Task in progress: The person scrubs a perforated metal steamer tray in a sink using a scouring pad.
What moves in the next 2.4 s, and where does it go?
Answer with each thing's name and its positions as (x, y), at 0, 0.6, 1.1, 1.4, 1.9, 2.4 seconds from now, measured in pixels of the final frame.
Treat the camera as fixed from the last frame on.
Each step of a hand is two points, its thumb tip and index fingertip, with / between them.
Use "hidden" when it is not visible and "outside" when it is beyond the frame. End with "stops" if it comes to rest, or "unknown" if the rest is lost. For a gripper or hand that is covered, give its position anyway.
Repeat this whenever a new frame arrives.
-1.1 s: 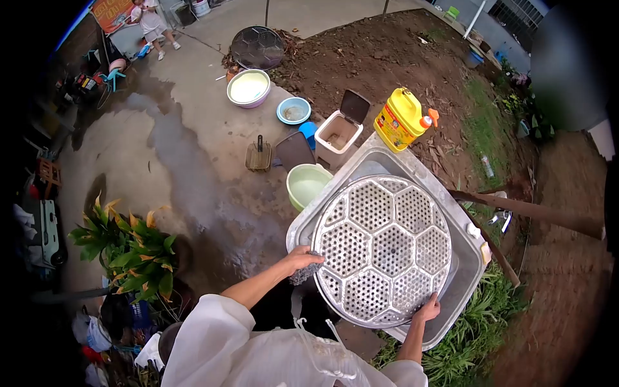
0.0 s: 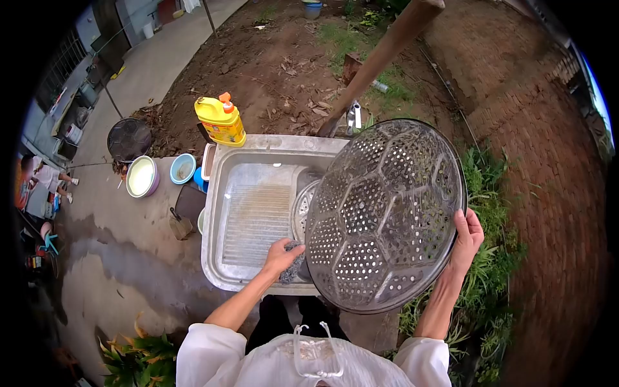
round perforated metal steamer tray: (385, 217) (330, 221) (289, 248) (298, 246) (307, 236) (311, 234)
gray steel wool scouring pad: (291, 264) (264, 291) (241, 312) (244, 304) (244, 247) (245, 215)
left hand: (306, 247)/(297, 245) (280, 295)/(278, 287) (248, 292)/(253, 284) (253, 285)/(249, 281) (248, 251)/(241, 241) (247, 219)/(241, 212)
right hand: (459, 210)/(456, 206) (264, 211)/(284, 181) (215, 255)/(225, 239) (235, 266)/(236, 256) (255, 264)/(252, 253) (256, 271)/(250, 261)

